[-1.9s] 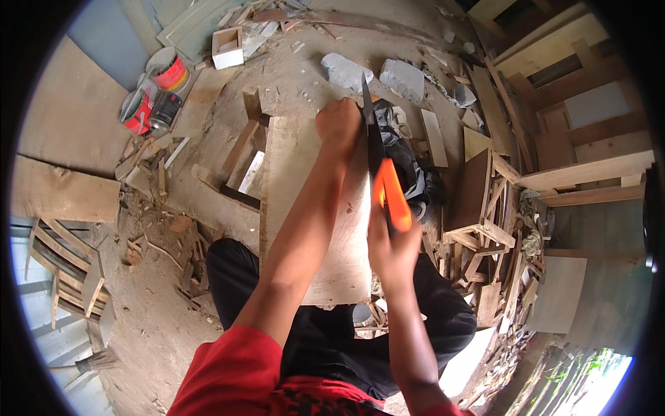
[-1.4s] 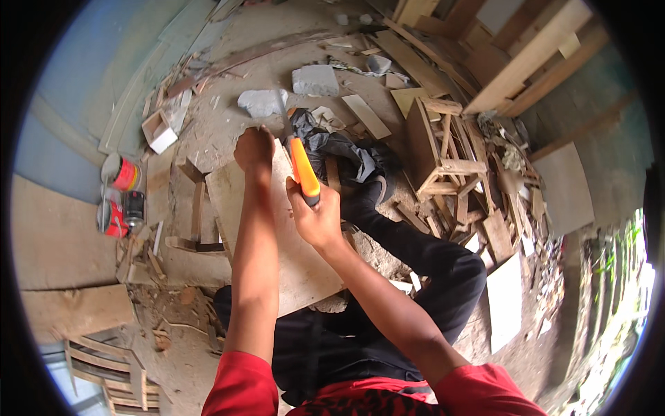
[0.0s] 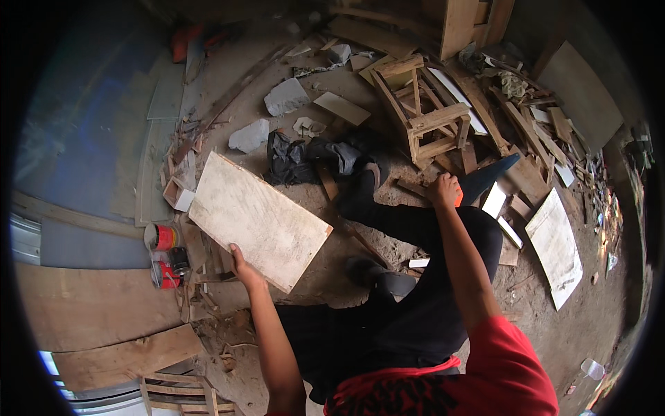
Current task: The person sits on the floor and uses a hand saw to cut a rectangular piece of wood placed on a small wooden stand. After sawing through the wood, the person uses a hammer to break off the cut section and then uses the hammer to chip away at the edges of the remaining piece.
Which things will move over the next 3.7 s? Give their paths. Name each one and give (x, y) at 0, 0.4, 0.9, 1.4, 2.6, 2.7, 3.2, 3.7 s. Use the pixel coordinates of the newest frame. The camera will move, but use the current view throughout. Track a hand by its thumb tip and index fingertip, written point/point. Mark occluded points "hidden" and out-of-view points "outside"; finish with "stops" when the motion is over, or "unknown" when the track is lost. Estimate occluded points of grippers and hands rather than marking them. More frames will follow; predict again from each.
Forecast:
hand saw with orange handle: (476, 183) (468, 200) stops
pale rectangular plywood board: (258, 220) (255, 223) (227, 243) (213, 279) (210, 207) (205, 211) (196, 238) (221, 209)
claw hammer with wooden handle: (364, 243) (364, 243) (364, 243) (351, 243) (358, 271) (354, 257) (334, 185) (363, 214)
short brown wooden plank: (327, 182) (327, 182) (327, 182) (327, 182) (327, 182) (327, 182) (300, 155) (298, 159)
left hand: (230, 244)/(233, 239) (231, 246)/(239, 243) (213, 273)/(219, 273) (206, 316)/(209, 293) (169, 252)/(178, 230) (167, 255)/(177, 236) (168, 262)/(175, 250) (180, 238)/(188, 223)
right hand: (431, 182)/(445, 176) (343, 225)/(351, 211) (363, 246)/(371, 233) (351, 236)/(355, 232) (368, 275)/(370, 282) (366, 269)/(368, 275) (346, 195)/(348, 205) (374, 232)/(384, 235)

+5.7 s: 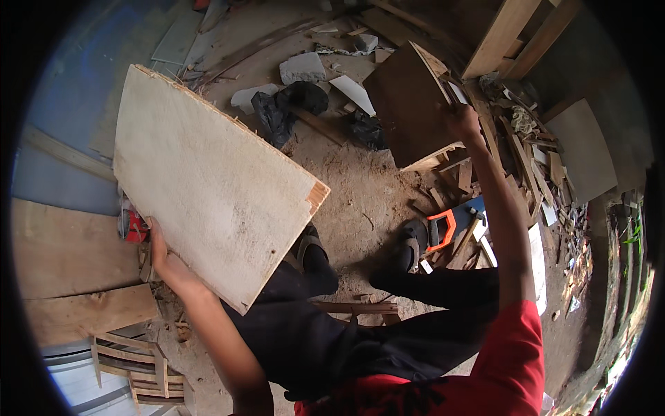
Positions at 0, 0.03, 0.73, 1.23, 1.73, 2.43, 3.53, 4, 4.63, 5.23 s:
hand saw with orange handle: (457, 218) (457, 218) (457, 218) (457, 218) (468, 211) (460, 210) (448, 217) (416, 235) (421, 239) (413, 170)
pale rectangular plywood board: (213, 185) (211, 185) (268, 85) (359, 179) (369, 180) (366, 185) (365, 200) (362, 198) (370, 200) (364, 202)
wooden stool with brown top: (416, 106) (413, 105) (354, 175) (323, 186) stops
left hand: (154, 218)/(169, 201) (152, 220)/(168, 203) (177, 77)/(189, 85) (334, 163)/(317, 155) (389, 194)/(370, 172) (370, 184)/(360, 169) (376, 150)/(361, 130) (376, 147)/(368, 132) (388, 142)/(372, 136) (394, 146)/(374, 133)
right hand: (439, 107)/(447, 112) (438, 108)/(445, 114) (381, 191)/(375, 202) (415, 211)/(410, 218) (449, 221)/(450, 223) (422, 230)/(443, 227) (436, 233)/(433, 241) (402, 270)/(407, 276) (413, 267)/(417, 274) (407, 192)/(406, 209)

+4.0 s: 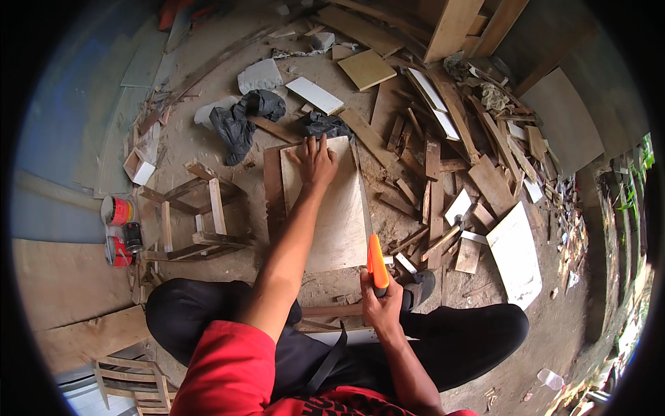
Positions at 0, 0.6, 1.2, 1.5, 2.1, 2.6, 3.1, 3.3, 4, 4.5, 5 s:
hand saw with orange handle: (372, 237) (376, 237) (360, 167) (355, 171) (356, 169) (380, 253) (355, 147) (369, 205) (355, 139) (378, 266) (358, 144)
left hand: (330, 150)/(320, 136) (341, 143)/(325, 140) (348, 146)/(327, 136) (345, 146)/(331, 136) (344, 182)/(333, 159) (345, 184)/(334, 160) (349, 180)/(336, 156) (347, 180)/(335, 158) (347, 180)/(334, 157) (345, 183)/(335, 159) (350, 176)/(336, 155)
right hand: (360, 275)/(366, 281) (370, 271)/(376, 277) (357, 193)/(359, 211) (349, 192)/(354, 207) (352, 197)/(357, 208) (378, 289)/(381, 294) (355, 172)/(359, 184) (366, 234)/(369, 242) (354, 156)/(357, 164) (376, 307)/(379, 317) (355, 159)/(359, 172)

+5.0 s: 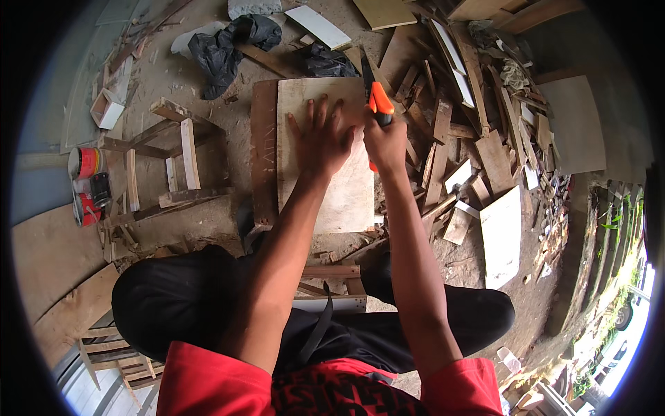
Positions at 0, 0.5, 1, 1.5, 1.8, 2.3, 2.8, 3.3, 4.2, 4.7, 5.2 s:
hand saw with orange handle: (375, 94) (390, 263) (378, 90) (386, 171) (395, 233) (366, 92) (393, 233) (376, 90) (373, 98) (394, 229) (386, 112)
left hand: (355, 127)/(342, 100) (351, 129)/(340, 101) (354, 126)/(339, 97) (351, 122)/(335, 96) (353, 125)/(338, 97) (352, 121)/(336, 95) (353, 125)/(339, 97) (355, 125)/(341, 98) (354, 154)/(348, 120) stops
right hand: (368, 110)/(369, 125) (379, 309)/(381, 315) (361, 89)/(366, 108) (374, 214)/(382, 211) (383, 291)/(392, 281) (355, 113)/(364, 116) (381, 293)/(388, 288) (367, 115)/(370, 109) (361, 125)/(367, 123) (377, 277)/(384, 281) (373, 147)/(377, 150)

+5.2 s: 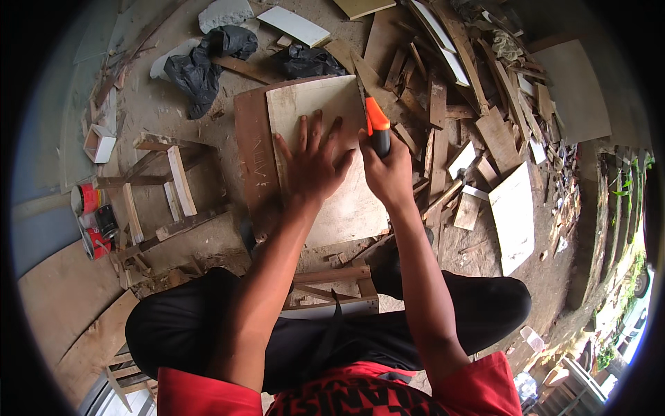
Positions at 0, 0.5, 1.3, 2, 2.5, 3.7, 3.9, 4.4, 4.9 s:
hand saw with orange handle: (371, 106) (389, 226) (383, 126) (374, 108) (398, 237) (392, 194) (384, 122) (404, 231) (391, 138)
left hand: (350, 152)/(338, 118) (344, 153)/(333, 119) (357, 147)/(345, 114) (355, 145)/(343, 114) (352, 147)/(340, 115) (357, 146)/(342, 114) (357, 142)/(342, 111) stops
right hand: (362, 146)/(367, 148) (374, 284)/(384, 280) (376, 160)/(380, 171) (365, 138)/(367, 137) (382, 295)/(388, 294) (382, 235)/(388, 245) (376, 148)/(381, 158) (401, 286)/(401, 288) (384, 162)/(389, 173)

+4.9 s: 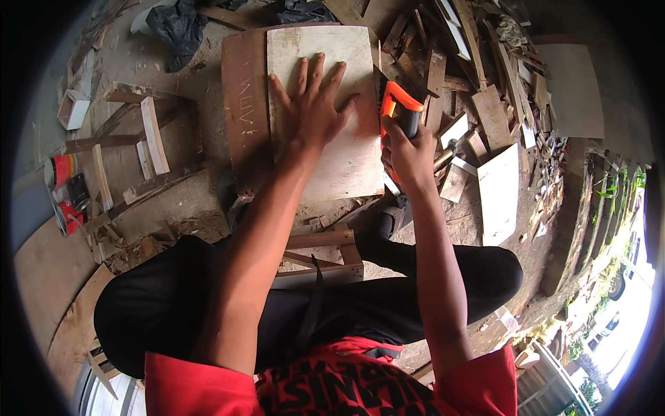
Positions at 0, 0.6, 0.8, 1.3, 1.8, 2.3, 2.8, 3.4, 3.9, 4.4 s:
hand saw with orange handle: (394, 96) (400, 219) (387, 121) (399, 234) (390, 103) (398, 254) (394, 151) (394, 136) (399, 226) (395, 129)
right hand: (384, 120)/(388, 132) (389, 281)/(391, 282) (372, 171)/(376, 172) (387, 300)/(393, 300) (377, 145)/(377, 149) (387, 321)/(393, 327) (379, 202)/(379, 208) (382, 176)/(386, 191) (389, 289)/(390, 296) (384, 160)/(384, 170)

